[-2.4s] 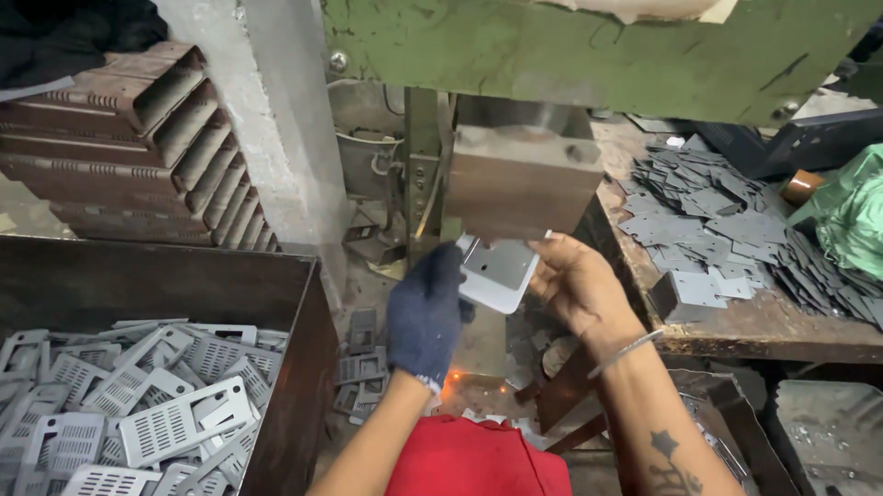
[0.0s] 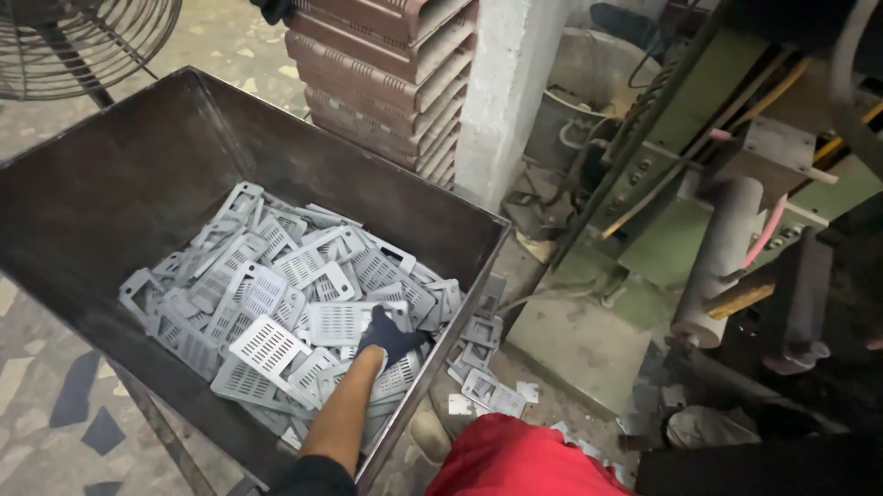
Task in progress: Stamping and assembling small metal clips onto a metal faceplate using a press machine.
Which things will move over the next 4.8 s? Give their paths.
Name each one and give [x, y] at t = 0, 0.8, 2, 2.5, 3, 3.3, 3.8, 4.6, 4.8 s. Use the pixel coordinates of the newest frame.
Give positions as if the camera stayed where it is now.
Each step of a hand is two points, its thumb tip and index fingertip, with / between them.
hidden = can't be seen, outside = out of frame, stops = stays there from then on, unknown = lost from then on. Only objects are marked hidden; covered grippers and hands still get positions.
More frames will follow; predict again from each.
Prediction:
gray slotted metal faceplate: [353, 322] [584, 388] hidden hidden hidden outside outside outside outside
left hand: [429, 336]/[378, 307] [547, 413]/[559, 404] unknown

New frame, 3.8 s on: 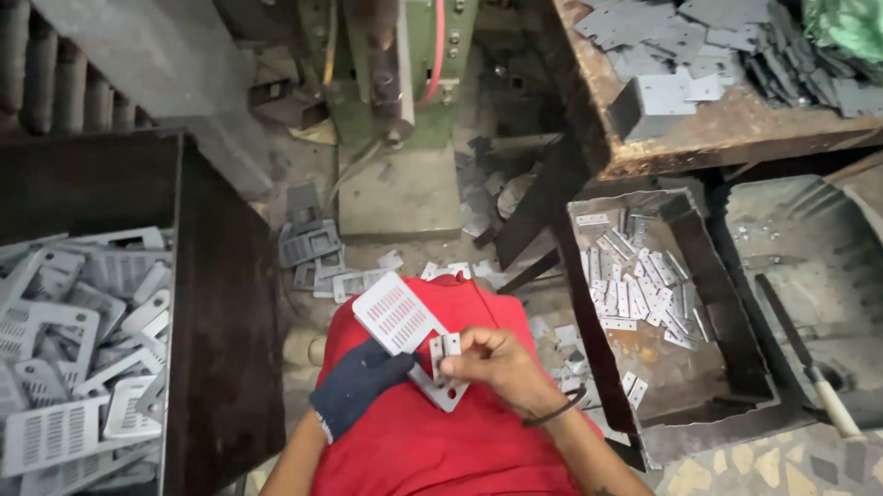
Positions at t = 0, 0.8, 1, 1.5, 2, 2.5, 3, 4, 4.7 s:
gray slotted metal faceplate: [411, 335] [413, 334] [413, 328] [389, 223] [379, 190] [378, 192] [371, 175] [325, 26] [350, 46]
small metal hinge clip: [446, 354] [426, 364] [426, 358] [427, 255] [419, 226] [422, 223] [420, 209] [422, 61] [429, 65]
left hand: [404, 361]/[413, 339] [406, 366]/[414, 348] [406, 358]/[415, 349] [379, 263]/[382, 239] [355, 237]/[365, 215] [355, 239]/[366, 220] [351, 228]/[363, 208] [319, 45]/[330, 39] [261, 46]/[268, 35]
right hand: [459, 362]/[457, 355] [440, 369]/[443, 365] [438, 371]/[434, 361] [477, 280]/[467, 273] [482, 254]/[471, 239] [485, 247]/[474, 230] [484, 231]/[470, 213] [470, 52]/[472, 51] [494, 60]/[485, 56]

